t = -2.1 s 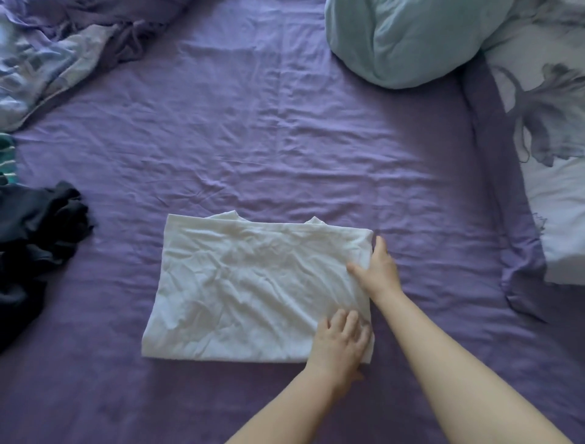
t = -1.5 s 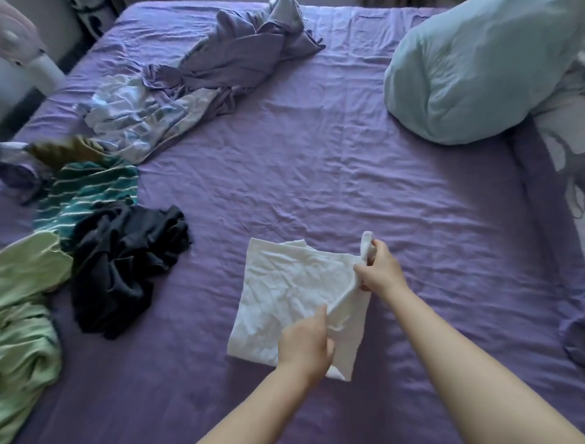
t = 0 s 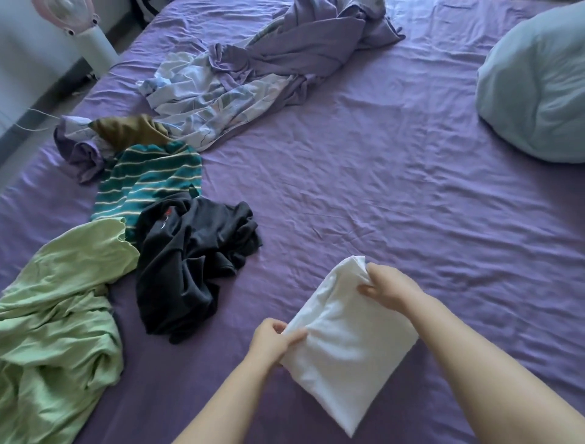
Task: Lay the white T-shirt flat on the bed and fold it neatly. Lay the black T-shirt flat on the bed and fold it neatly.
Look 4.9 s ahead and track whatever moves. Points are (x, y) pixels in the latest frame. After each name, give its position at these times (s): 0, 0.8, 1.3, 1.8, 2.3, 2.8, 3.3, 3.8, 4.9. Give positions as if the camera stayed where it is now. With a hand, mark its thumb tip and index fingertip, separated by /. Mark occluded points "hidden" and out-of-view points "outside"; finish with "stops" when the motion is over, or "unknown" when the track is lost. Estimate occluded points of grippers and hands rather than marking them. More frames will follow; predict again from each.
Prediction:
white T-shirt: (350, 341) (484, 392) outside outside outside outside outside outside hidden
black T-shirt: (190, 261) (190, 261) (190, 261) (190, 261) (190, 261) (190, 261) (190, 261) (190, 261) (200, 252)
left hand: (308, 329)/(291, 330) (425, 318)/(410, 324) outside outside outside outside outside outside (154, 279)/(133, 269)
right hand: (360, 286)/(375, 284) (562, 363)/outside outside outside outside outside outside outside (177, 292)/(180, 275)

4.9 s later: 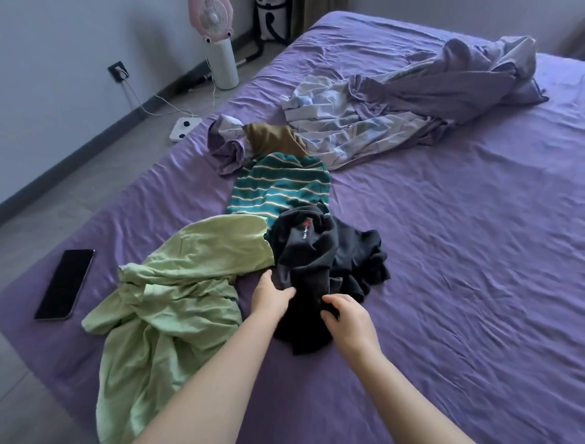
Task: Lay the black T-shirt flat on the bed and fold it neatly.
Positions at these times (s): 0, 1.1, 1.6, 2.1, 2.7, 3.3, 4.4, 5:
black T-shirt: (320, 267) outside hidden hidden hidden hidden hidden hidden
left hand: (294, 287)/(269, 270) outside unknown
right hand: (324, 307)/(323, 290) outside unknown

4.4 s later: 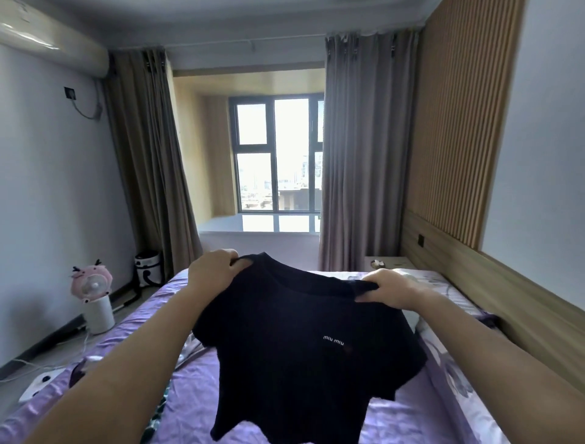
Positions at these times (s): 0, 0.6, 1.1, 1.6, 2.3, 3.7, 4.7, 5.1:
black T-shirt: (302, 357) (280, 406) outside outside outside outside outside outside
left hand: (249, 255)/(236, 271) (222, 294)/(228, 289) (172, 400)/(174, 398) (211, 426)/(204, 436) (275, 396)/(269, 400) (360, 436)/(357, 433) outside/(321, 425) (261, 430)/(255, 403)
right hand: (354, 298)/(357, 299) (349, 307)/(347, 307) (339, 423)/outside outside (344, 403)/(358, 412) outside outside outside/(273, 428)

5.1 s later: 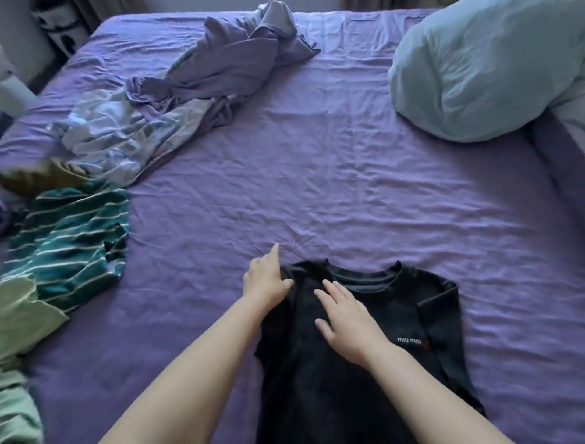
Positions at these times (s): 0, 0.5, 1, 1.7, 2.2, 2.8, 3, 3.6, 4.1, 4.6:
black T-shirt: (352, 380) (362, 374) (362, 374) (372, 384) (368, 420) stops
left hand: (293, 277)/(275, 239) (289, 287)/(279, 276) (278, 302)/(259, 298) (277, 352)/(274, 338) (302, 343)/(304, 294) (315, 381)/(323, 337) outside/(337, 405) outside outside outside
right hand: (314, 313)/(313, 279) (298, 268)/(286, 255) (267, 268)/(265, 269) (308, 283)/(299, 280) (330, 339)/(318, 305) (355, 394)/(347, 352) outside/(374, 416) outside outside outside

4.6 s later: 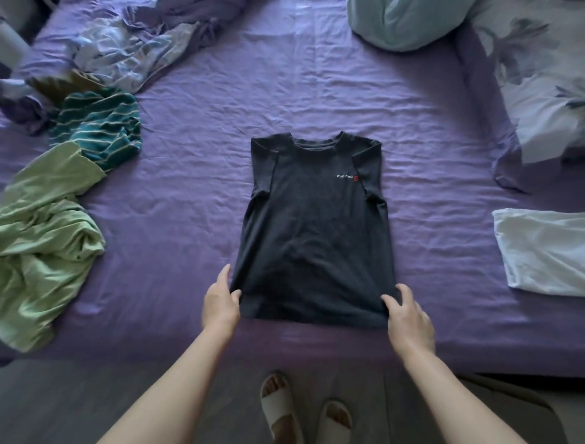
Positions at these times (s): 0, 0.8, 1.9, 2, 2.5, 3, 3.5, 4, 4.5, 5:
black T-shirt: (315, 231) (317, 219) (319, 192) (318, 194) (316, 187) (317, 184) (314, 182) (313, 177) (296, 162) (275, 167)
left hand: (237, 289)/(226, 264) (258, 215)/(260, 213) (246, 138)/(245, 143) (247, 137)/(245, 142) (239, 142)/(240, 146) (338, 175)/(330, 164) (375, 200)/(366, 190) (370, 232)/(373, 216) (313, 182)/(320, 176) (255, 200)/(258, 193)
right hand: (396, 312)/(386, 290) (382, 241)/(378, 227) (381, 133)/(386, 135) (379, 137)/(383, 138) (386, 133)/(386, 140) (361, 152)/(376, 132) (365, 150)/(367, 147) (368, 147)/(368, 144) (340, 123)/(338, 116) (256, 136)/(260, 122)

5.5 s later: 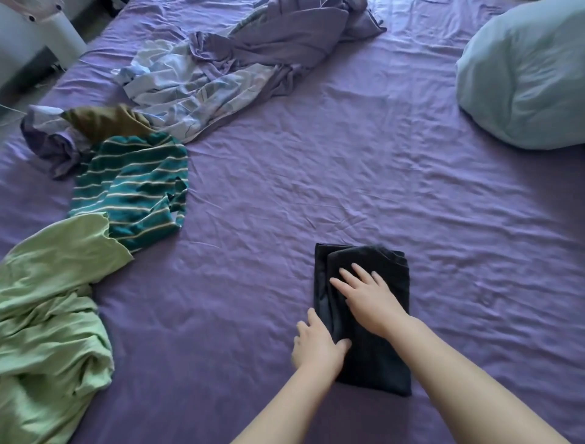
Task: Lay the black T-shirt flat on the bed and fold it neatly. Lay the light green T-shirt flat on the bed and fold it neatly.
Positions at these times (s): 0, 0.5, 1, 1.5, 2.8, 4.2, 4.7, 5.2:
black T-shirt: (363, 322) (360, 320) (331, 302) (351, 326) outside outside outside hidden
left hand: (347, 337)/(308, 309) (339, 349)/(325, 342) (294, 274)/(267, 277) (313, 293)/(313, 292) outside outside outside outside
right hand: (351, 294)/(330, 272) (347, 276)/(355, 236) (370, 292)/(382, 290) (406, 323)/(406, 318) outside outside outside outside

